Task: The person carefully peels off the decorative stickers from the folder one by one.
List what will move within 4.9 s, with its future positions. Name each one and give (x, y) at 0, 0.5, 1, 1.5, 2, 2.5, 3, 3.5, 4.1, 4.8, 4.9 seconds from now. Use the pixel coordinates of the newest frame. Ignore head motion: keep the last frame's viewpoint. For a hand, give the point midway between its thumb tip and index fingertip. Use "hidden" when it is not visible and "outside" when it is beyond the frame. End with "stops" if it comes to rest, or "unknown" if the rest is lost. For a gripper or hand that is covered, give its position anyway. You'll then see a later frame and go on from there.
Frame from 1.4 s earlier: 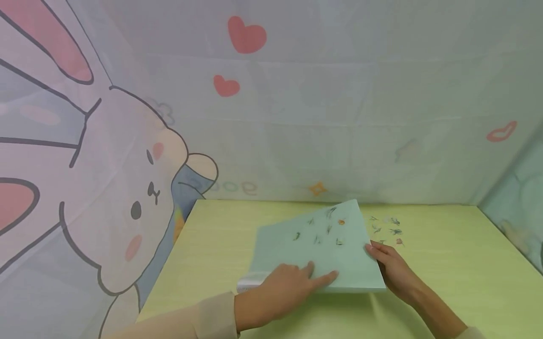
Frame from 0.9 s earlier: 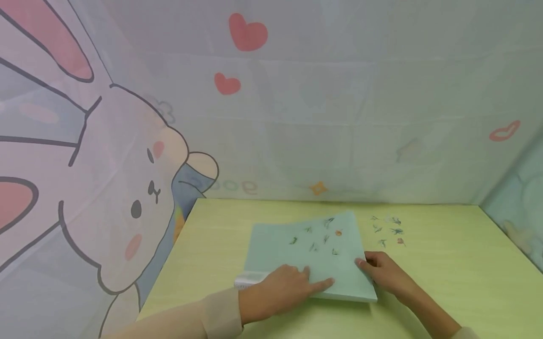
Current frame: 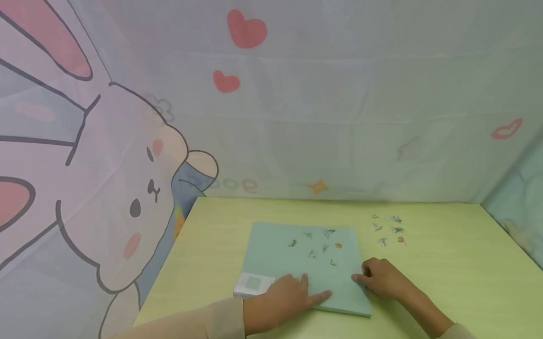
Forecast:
left hand: (310, 290) (321, 296) (316, 243) (316, 227) (315, 239) unknown
right hand: (353, 273) (353, 272) (346, 263) (332, 227) (332, 223) (334, 237) stops

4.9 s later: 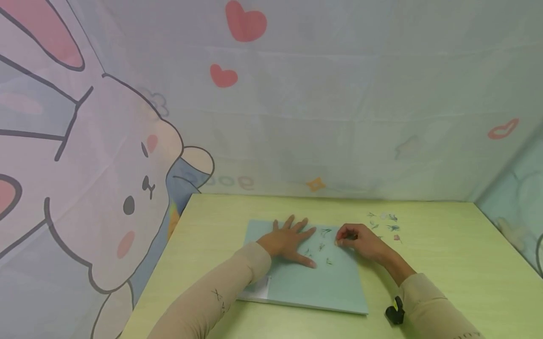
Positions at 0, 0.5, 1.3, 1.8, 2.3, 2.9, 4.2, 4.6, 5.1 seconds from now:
small orange sticker: (338, 242) (342, 240) (348, 234) (385, 221) (405, 219) (405, 221) hidden hidden (405, 224)
right hand: (331, 237) (334, 234) (342, 228) (375, 213) (395, 213) (396, 216) (385, 207) (356, 206) (335, 213)

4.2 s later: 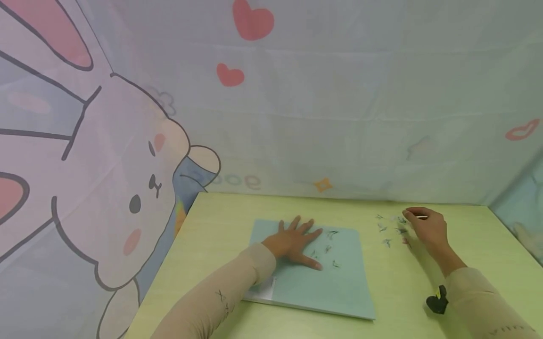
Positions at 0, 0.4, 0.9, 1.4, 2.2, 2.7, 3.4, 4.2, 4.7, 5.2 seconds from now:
right hand: (395, 208) (365, 207) (342, 214) (330, 221) (324, 230) (325, 230) (325, 230) (326, 230) stops

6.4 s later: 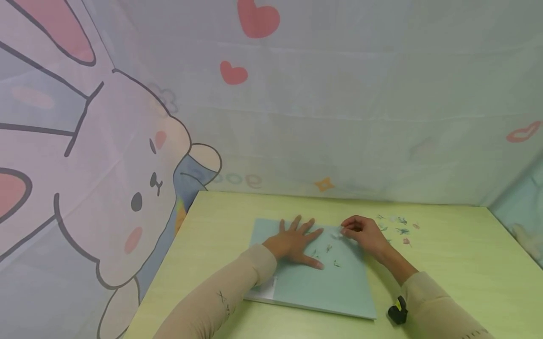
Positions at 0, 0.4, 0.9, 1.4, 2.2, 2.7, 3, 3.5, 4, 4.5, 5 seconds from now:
blue-green bird sticker: (338, 234) (347, 231) (366, 223) (397, 221) (424, 230) (423, 234) stops
right hand: (336, 225) (345, 221) (363, 217) (390, 214) (418, 226) (415, 231) (416, 233) (420, 229) (420, 227) (391, 215) (351, 215)

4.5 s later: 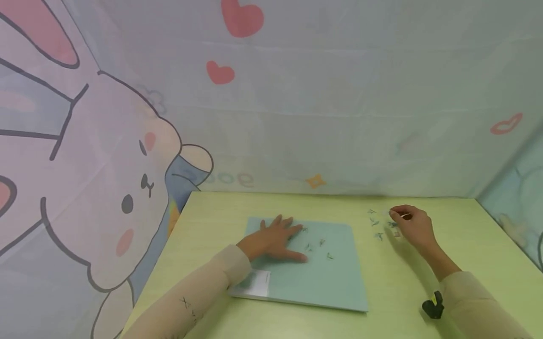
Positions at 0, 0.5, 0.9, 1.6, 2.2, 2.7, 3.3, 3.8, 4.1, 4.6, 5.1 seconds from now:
small gray-green sticker: (321, 242) (321, 242) (321, 242) (321, 242) (321, 244) (322, 243) (324, 243) (326, 241) (324, 239) (331, 233) (354, 223)
right hand: (382, 209) (343, 211) (324, 227) (315, 238) (316, 238) (317, 238) (319, 239) (320, 235) (319, 234) (326, 228) (346, 217)

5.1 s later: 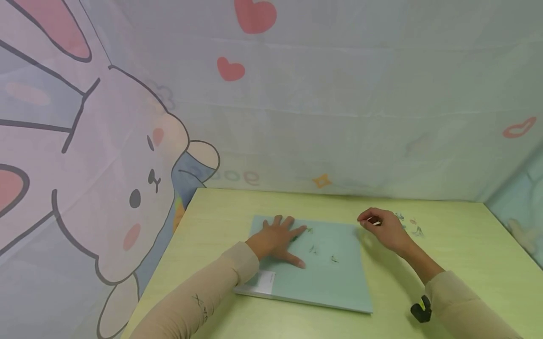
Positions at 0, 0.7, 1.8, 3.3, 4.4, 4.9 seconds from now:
small gray-green sticker: (360, 224) (379, 221) (419, 237) (417, 241) (417, 246) (417, 246)
right hand: (352, 218) (371, 213) (412, 228) (405, 230) (344, 213) (319, 216)

